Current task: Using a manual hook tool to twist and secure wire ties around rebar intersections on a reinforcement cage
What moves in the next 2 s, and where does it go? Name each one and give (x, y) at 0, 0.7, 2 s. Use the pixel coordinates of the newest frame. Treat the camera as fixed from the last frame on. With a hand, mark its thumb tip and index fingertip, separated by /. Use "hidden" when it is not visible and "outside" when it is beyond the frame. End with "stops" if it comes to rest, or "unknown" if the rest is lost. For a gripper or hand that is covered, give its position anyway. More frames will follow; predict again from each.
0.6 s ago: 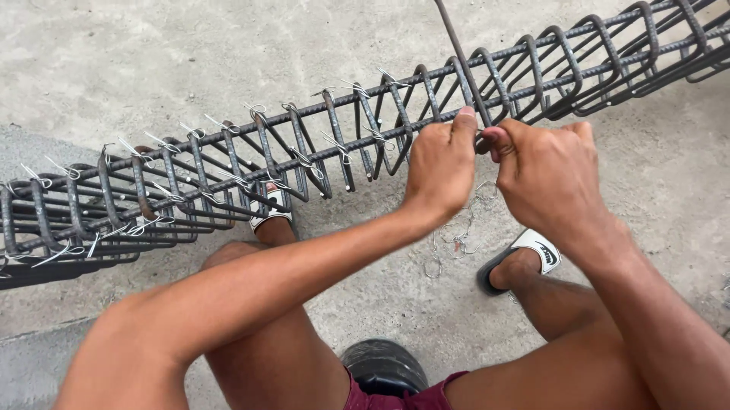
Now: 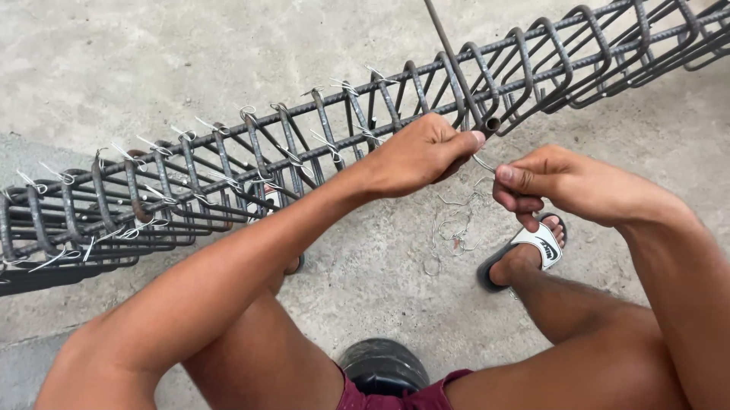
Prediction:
thin silver wire tie: (484, 164) (476, 137) (484, 127)
left hand: (481, 138)/(438, 178) (475, 109)/(456, 162) (477, 78)/(434, 130)
right hand: (501, 174)/(526, 217) (484, 138)/(487, 177) (496, 164)/(478, 166)

